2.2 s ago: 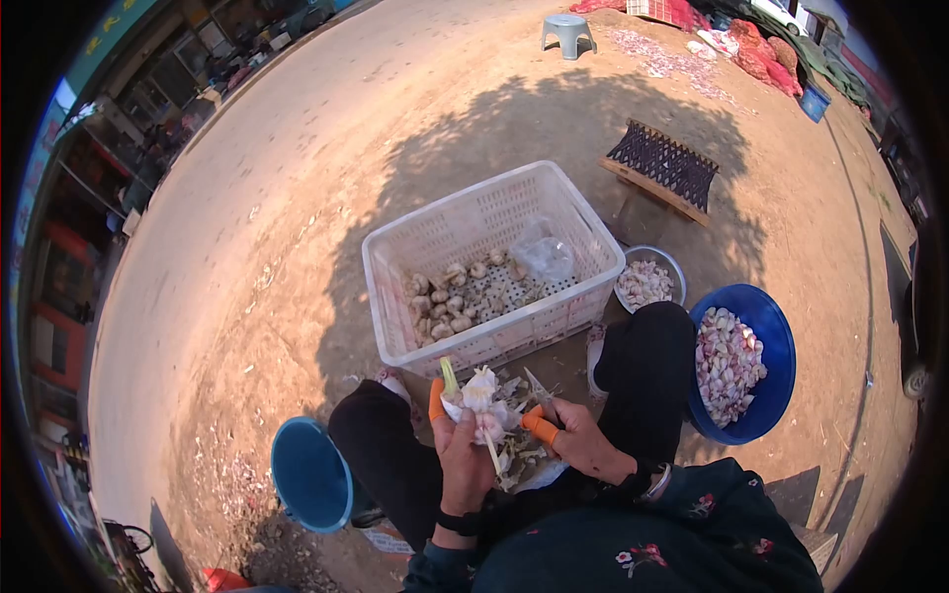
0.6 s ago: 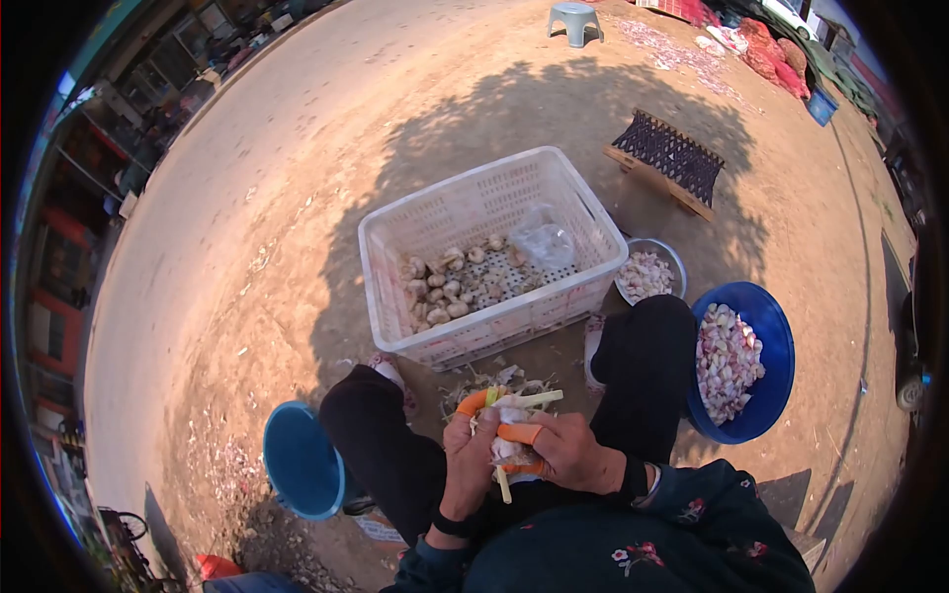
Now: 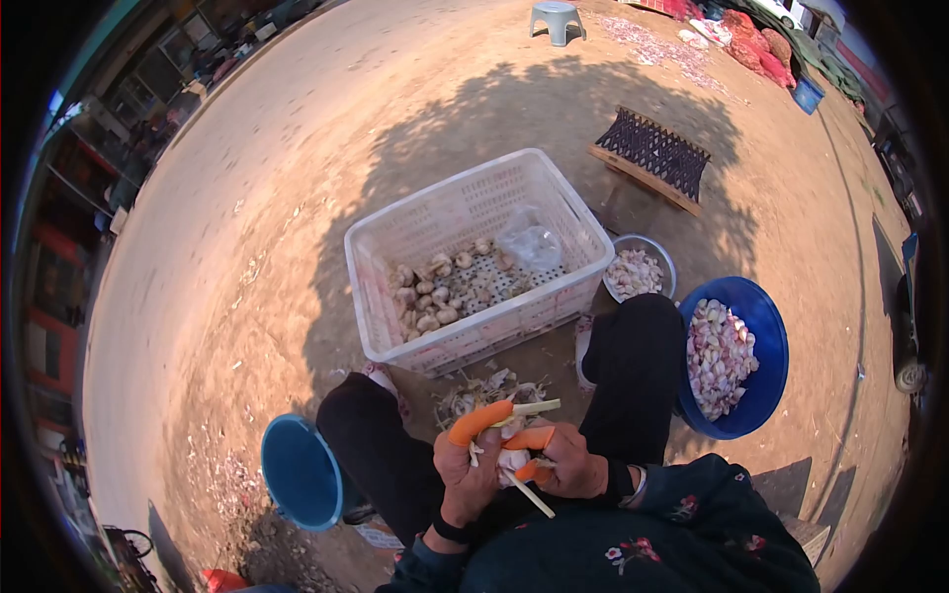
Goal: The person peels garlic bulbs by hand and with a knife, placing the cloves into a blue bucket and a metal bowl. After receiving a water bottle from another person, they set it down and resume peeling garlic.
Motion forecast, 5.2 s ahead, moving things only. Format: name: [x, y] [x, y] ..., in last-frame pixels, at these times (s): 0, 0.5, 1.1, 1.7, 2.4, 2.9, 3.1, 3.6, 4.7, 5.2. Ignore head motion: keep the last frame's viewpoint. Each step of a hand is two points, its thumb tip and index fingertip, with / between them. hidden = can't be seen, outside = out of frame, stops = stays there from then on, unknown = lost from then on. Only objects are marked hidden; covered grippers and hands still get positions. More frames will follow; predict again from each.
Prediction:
small paring knife: hidden [548, 378] [572, 382] [684, 354] [545, 395] [559, 405] [538, 387] [536, 401] [580, 266] [658, 191]
garlic bulb with stalk: [509, 445] [508, 434] [512, 441] [514, 456] [509, 465] [471, 405] [475, 402] [484, 407] [452, 386] [469, 370]
left hand: [495, 429]/[499, 408] [485, 403]/[493, 383] [517, 428]/[515, 415] [494, 422]/[510, 423] [499, 422]/[519, 419] [464, 409]/[455, 386] [478, 411]/[438, 390] [486, 419]/[453, 384] [451, 394]/[450, 374] [459, 376]/[459, 368]
right hand: [508, 473]/[519, 444] [529, 408]/[513, 425] [549, 409]/[531, 417] [675, 371]/[647, 386] [517, 439]/[517, 415] [545, 440]/[532, 440] [503, 424]/[513, 401] [494, 426]/[523, 396] [553, 273]/[549, 276] [639, 198]/[639, 205]

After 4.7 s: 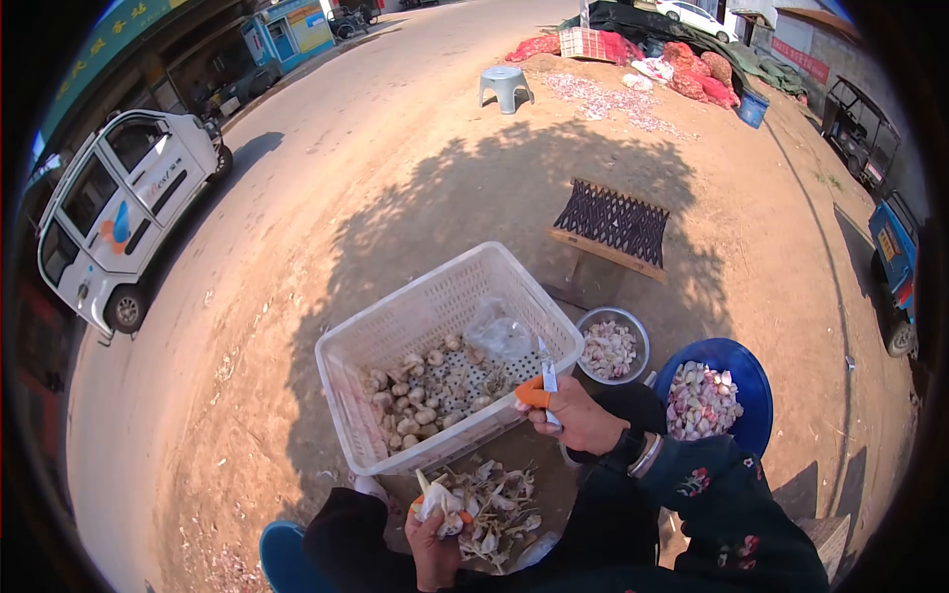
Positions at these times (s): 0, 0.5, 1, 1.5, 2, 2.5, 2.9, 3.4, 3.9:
small paring knife: [550, 384] [621, 272] [625, 282] [516, 537] [521, 510] [733, 420] [624, 390] [522, 367] [499, 380]
garlic bulb with stalk: [440, 506] [455, 488] [468, 472] [475, 531] [465, 552] hidden hidden hidden hidden
left hand: [440, 514]/[436, 494] [445, 488]/[444, 479] [474, 481]/[460, 464] [478, 539]/[448, 504] [471, 562]/[444, 525] [459, 537]/[437, 514] [383, 423]/[380, 417] [391, 392]/[389, 390] [396, 390]/[390, 383]
right hand: [523, 395]/[520, 397] [603, 283]/[603, 290] [617, 294]/[611, 294] [486, 557]/[490, 524] [513, 529]/[497, 549] [736, 414]/[710, 411] [598, 407]/[588, 399] [504, 385]/[500, 379] [497, 388]/[488, 386]

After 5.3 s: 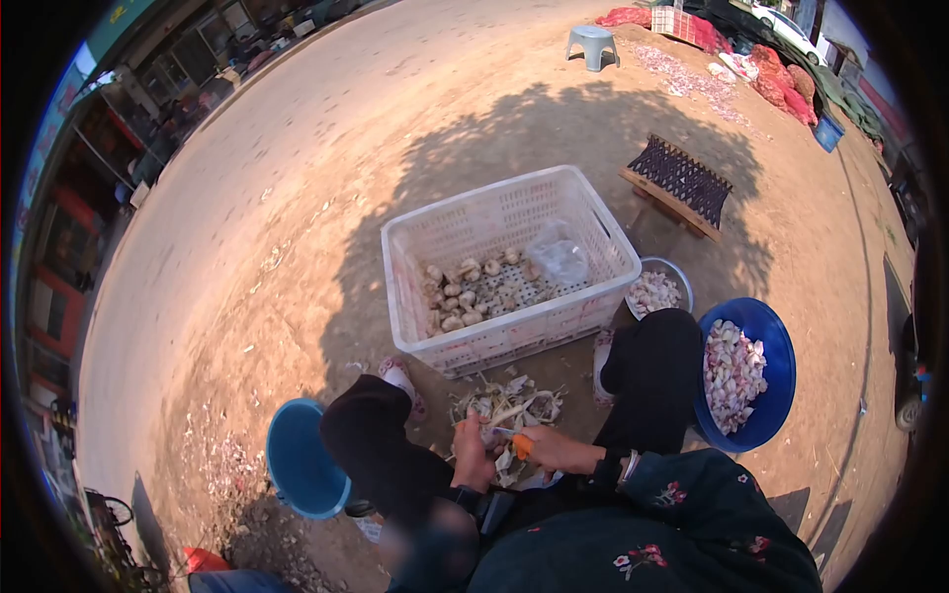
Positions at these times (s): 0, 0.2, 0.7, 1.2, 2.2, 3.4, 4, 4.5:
small paring knife: [506, 433] [505, 428] [480, 429] [491, 431] [526, 374] [553, 369] [520, 409] [525, 423]
pinkish garlic bulb with stalk: [485, 436] [484, 432] [464, 434] [473, 435] [471, 423] [468, 429] [493, 404] [504, 423]
left hand: [468, 408]/[487, 417] [475, 410]/[479, 417] [439, 414]/[469, 418] [451, 406]/[473, 415] [469, 410]/[476, 427] [429, 407]/[462, 385] [481, 409]/[474, 378] [509, 414]/[507, 386]
right hand: [517, 442]/[515, 450] [506, 426]/[508, 440] [488, 433]/[497, 441] [502, 440]/[509, 436] [525, 388]/[529, 388] [552, 384]/[548, 395] [513, 426]/[506, 434] [520, 440]/[516, 447]

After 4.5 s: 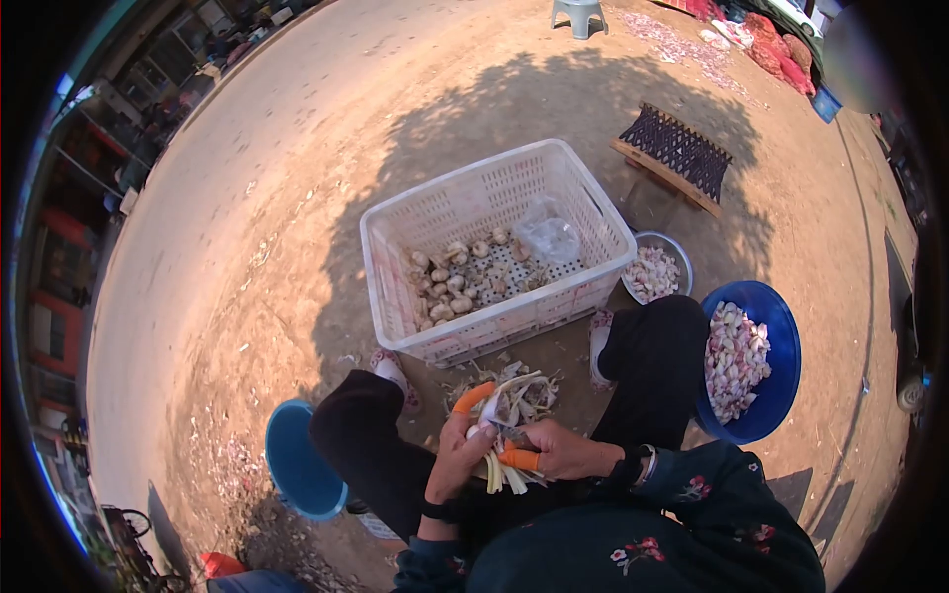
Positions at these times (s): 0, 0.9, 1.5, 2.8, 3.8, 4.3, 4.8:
small paring knife: [510, 434] [554, 394] [524, 403] [509, 446] [522, 436] [529, 426] [536, 413]
pinkish garlic bulb with stalk: [488, 434] [456, 470] [483, 403] [469, 431] [487, 432] [501, 425] [499, 435]
left hand: [492, 426]/[491, 392] [410, 451]/[444, 401] [479, 421]/[457, 374] [446, 405]/[445, 379] [434, 410]/[446, 380] [462, 411]/[452, 383] [466, 414]/[460, 382]
right hand: [505, 454]/[502, 459] [553, 429]/[547, 447] [509, 423]/[495, 443] [496, 471]/[499, 480] [501, 459]/[499, 417] [504, 454]/[506, 420] [496, 459]/[506, 420]

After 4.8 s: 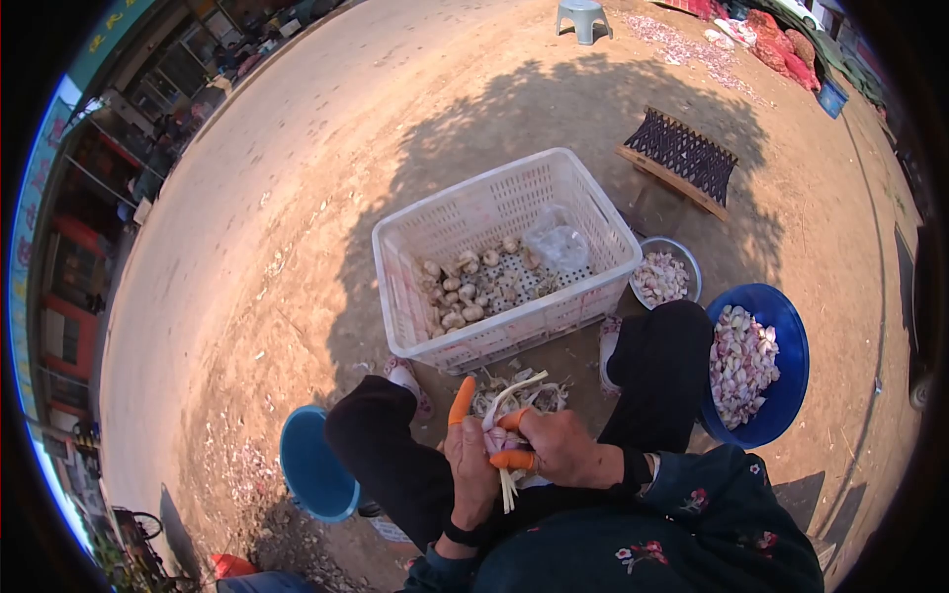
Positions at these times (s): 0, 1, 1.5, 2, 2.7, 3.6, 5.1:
small paring knife: [537, 417] [551, 392] [557, 433] [605, 378] [555, 434] [652, 367] [751, 383]
pinkish garlic bulb with stalk: [501, 437] [519, 437] [532, 447] [514, 426] [536, 436] [537, 435] [517, 416]
left hand: [470, 417]/[465, 387] [499, 404]/[499, 374] [516, 418]/[521, 388] [488, 396]/[503, 371] [511, 428]/[524, 391] [505, 395]/[531, 374] [477, 392]/[493, 386]
right hand: [497, 461]/[508, 423] [532, 416]/[522, 418] [532, 449]/[531, 422] [596, 389]/[584, 409] [525, 460]/[532, 431] [629, 374]/[614, 385] [764, 360]/[745, 354]

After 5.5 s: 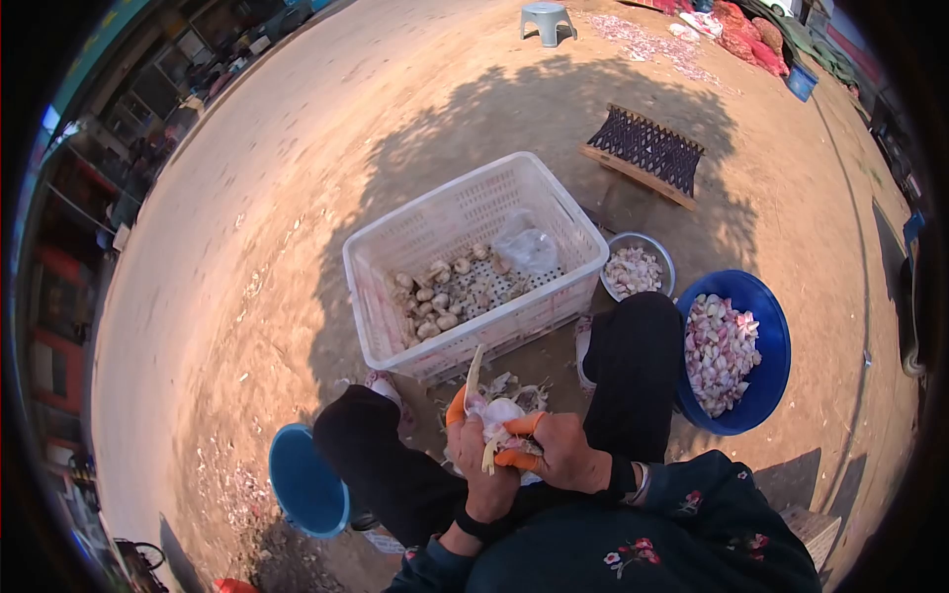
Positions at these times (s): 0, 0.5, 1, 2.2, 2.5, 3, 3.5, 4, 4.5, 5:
small paring knife: [531, 446] [656, 384] [548, 433] [605, 409] [747, 359] [541, 442] [549, 439] [560, 380] [552, 398] [551, 397]
pinkish garlic bulb with stalk: [501, 425] [488, 411] [504, 411] [514, 418] [493, 410] [510, 422] [511, 426] [515, 417] [518, 432] [518, 430]
left hand: [474, 415]/[480, 392] [450, 403]/[465, 383] [484, 417]/[484, 381] [493, 401]/[502, 387] [465, 398]/[480, 382] [486, 410]/[493, 391] [495, 417]/[494, 393] [496, 399]/[500, 384] [521, 420]/[517, 408] [516, 414]/[512, 400]
right hand: [503, 453]/[516, 427] [677, 343]/[649, 349] [523, 442]/[523, 408] [599, 387]/[594, 409] [732, 349]/[747, 327] [510, 461]/[517, 423] [521, 439]/[522, 421] [533, 396]/[523, 411] [530, 414]/[525, 411] [530, 417]/[531, 428]

